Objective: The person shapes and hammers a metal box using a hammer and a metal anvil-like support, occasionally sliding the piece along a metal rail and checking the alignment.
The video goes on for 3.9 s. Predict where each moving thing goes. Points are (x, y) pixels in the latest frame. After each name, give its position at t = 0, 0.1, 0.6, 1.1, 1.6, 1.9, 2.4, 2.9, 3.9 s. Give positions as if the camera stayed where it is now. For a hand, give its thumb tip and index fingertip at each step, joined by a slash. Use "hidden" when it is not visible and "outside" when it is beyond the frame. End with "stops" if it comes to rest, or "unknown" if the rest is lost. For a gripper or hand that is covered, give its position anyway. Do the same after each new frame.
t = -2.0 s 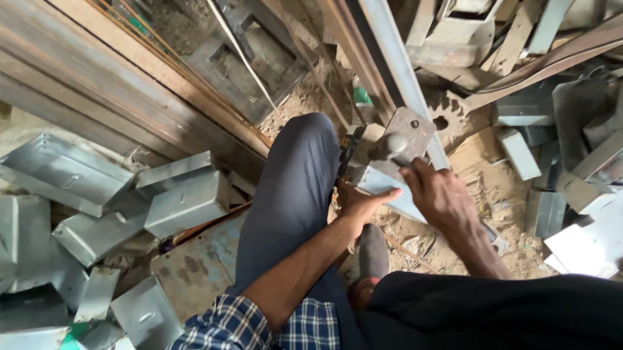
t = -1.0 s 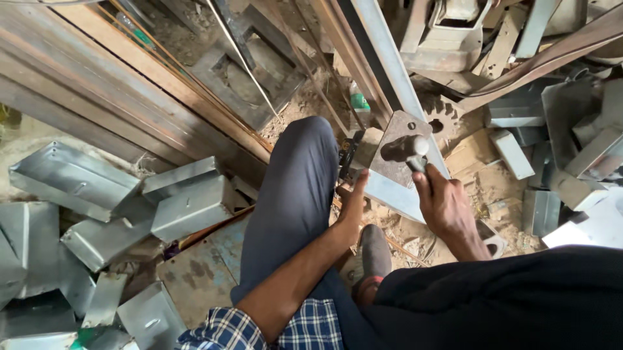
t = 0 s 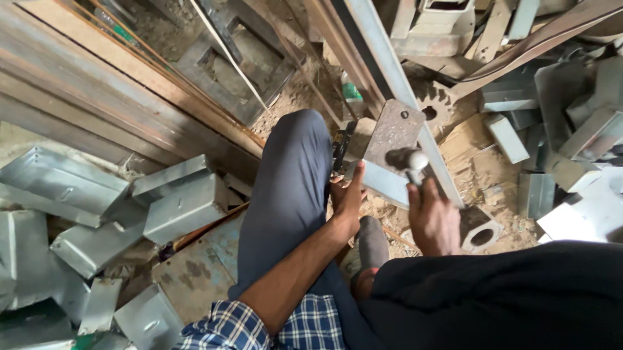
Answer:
galvanized metal box: (383, 183) (378, 185) (377, 185) (378, 183) (374, 188) (369, 178) (367, 180) (366, 177) (371, 202)
hammer with dark handle: (414, 172) (405, 181) (408, 181) (410, 175) (405, 178) (399, 180) (416, 178) (435, 178) (444, 185)
left hand: (361, 166)/(353, 172) (361, 167)/(350, 174) (356, 168)/(338, 174) (351, 165)/(350, 177) (367, 177)/(354, 173) (360, 171)/(350, 172) (352, 167)/(350, 176) (348, 165)/(344, 175) (370, 196)/(346, 197)
right hand: (412, 187)/(421, 195) (402, 193)/(415, 191) (404, 198)/(413, 198) (407, 192)/(416, 193) (401, 196)/(411, 194) (401, 198)/(407, 194) (413, 191)/(420, 185) (431, 193)/(438, 192) (442, 201)/(436, 218)

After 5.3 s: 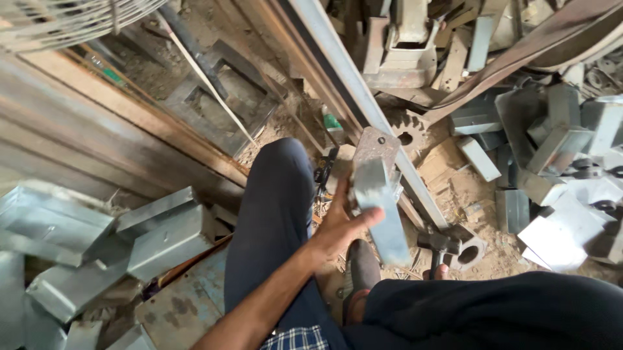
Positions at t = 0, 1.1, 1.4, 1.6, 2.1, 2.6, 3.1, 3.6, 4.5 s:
galvanized metal box: (380, 207) (400, 161) (397, 164) (397, 167) (396, 166) (397, 164) (389, 165) (393, 169) (396, 176)
hammer with dark handle: (437, 255) (420, 197) (411, 209) (413, 207) (407, 208) (404, 208) (403, 206) (403, 189) (444, 226)
left hand: (381, 215)/(351, 170) (416, 150)/(422, 116) (410, 155)/(418, 121) (412, 156)/(418, 123) (410, 157)/(416, 123) (412, 165)/(415, 120) (404, 163)/(408, 120) (409, 170)/(413, 127) (405, 195)/(386, 132)
right hand: (444, 267)/(427, 273) (429, 218)/(423, 193) (421, 215)/(394, 194) (426, 216)/(399, 192) (417, 222)/(396, 195) (415, 219)/(391, 192) (409, 213)/(386, 186) (413, 204)/(398, 178) (443, 241)/(446, 230)

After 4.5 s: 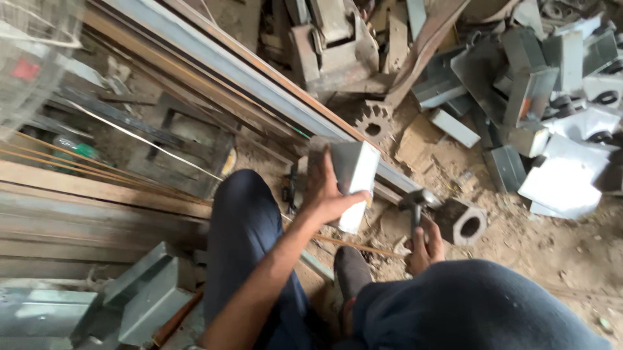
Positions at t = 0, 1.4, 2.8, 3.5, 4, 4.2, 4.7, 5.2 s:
galvanized metal box: (349, 182) (287, 203) (330, 180) (331, 181) (332, 180) (329, 184) (319, 178) (322, 165)
hammer with dark handle: (417, 211) (347, 201) (354, 205) (348, 209) (351, 201) (355, 198) (349, 195) (352, 206)
left hand: (364, 196)/(323, 144) (287, 176)/(294, 197) (355, 148)/(347, 144) (355, 150)/(344, 151) (354, 150)/(342, 154) (356, 148)/(346, 149) (328, 163)/(326, 113) (332, 205)/(309, 145)
right hand: (419, 227)/(421, 214) (356, 221)/(359, 199) (358, 218)/(360, 200) (349, 220)/(349, 198) (350, 207)/(356, 197) (352, 203)/(359, 192) (347, 200)/(355, 192) (347, 214)/(355, 206)

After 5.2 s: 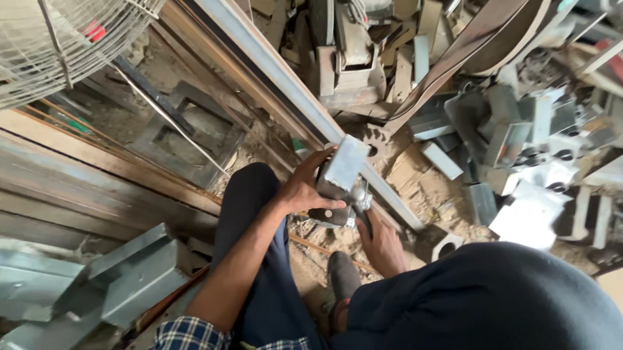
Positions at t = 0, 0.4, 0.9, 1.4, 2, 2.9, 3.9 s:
galvanized metal box: (343, 167) (314, 156) (316, 158) (313, 157) (320, 180) (327, 196) (344, 184)
hammer with dark handle: (361, 211) (364, 219) (363, 223) (362, 224) (362, 221) (359, 191) (371, 188)
left hand: (343, 207)/(334, 146) (287, 163)/(317, 160) (288, 161)/(317, 160) (283, 148)/(317, 152) (322, 181)/(315, 159) (331, 197)/(325, 195) (346, 186)/(341, 166)
right hand: (356, 217)/(363, 212) (364, 233)/(372, 218) (363, 238)/(369, 229) (362, 238)/(368, 230) (371, 242)/(371, 216) (365, 226)/(362, 193) (377, 216)/(368, 193)

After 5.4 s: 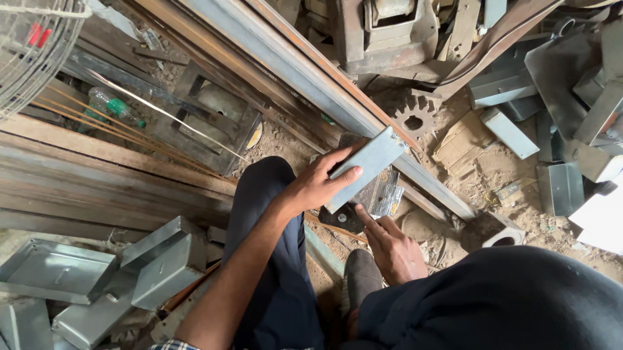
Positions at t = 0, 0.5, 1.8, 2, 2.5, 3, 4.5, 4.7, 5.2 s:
left hand: (359, 172)/(354, 149) (365, 192)/(344, 174) (365, 178)/(344, 149) (349, 160)/(349, 148) stops

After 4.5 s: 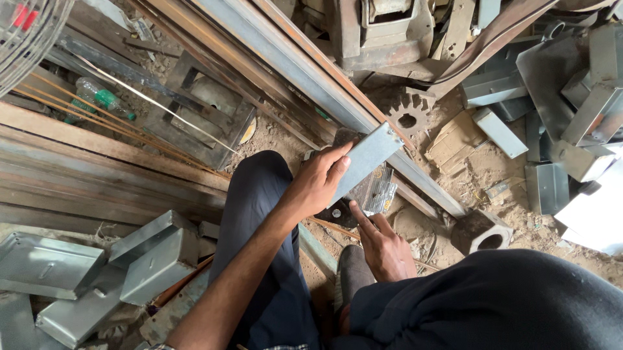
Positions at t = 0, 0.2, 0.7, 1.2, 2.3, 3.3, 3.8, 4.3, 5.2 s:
galvanized metal box: (366, 159) (367, 160) (367, 160) (364, 160) (356, 168) (361, 157) (371, 148) (375, 144) (379, 147)
hammer with dark handle: (349, 203) (349, 203) (349, 203) (347, 203) (361, 197) (450, 209) (467, 183) (455, 172) (432, 180)
left hand: (347, 158)/(350, 144) (347, 158)/(350, 145) (348, 159)/(349, 145) (344, 157)/(347, 144) (341, 165)/(343, 149) (353, 149)/(330, 122) (339, 154)/(341, 142) (341, 148)/(343, 140) (346, 146)/(348, 142)
right hand: (360, 232)/(354, 201) (360, 232)/(355, 202) (361, 231)/(355, 200) (361, 233)/(355, 202) (374, 227)/(365, 199) (450, 244)/(466, 213) (459, 226)/(489, 180) (447, 215)/(471, 173) (426, 223)/(441, 185)

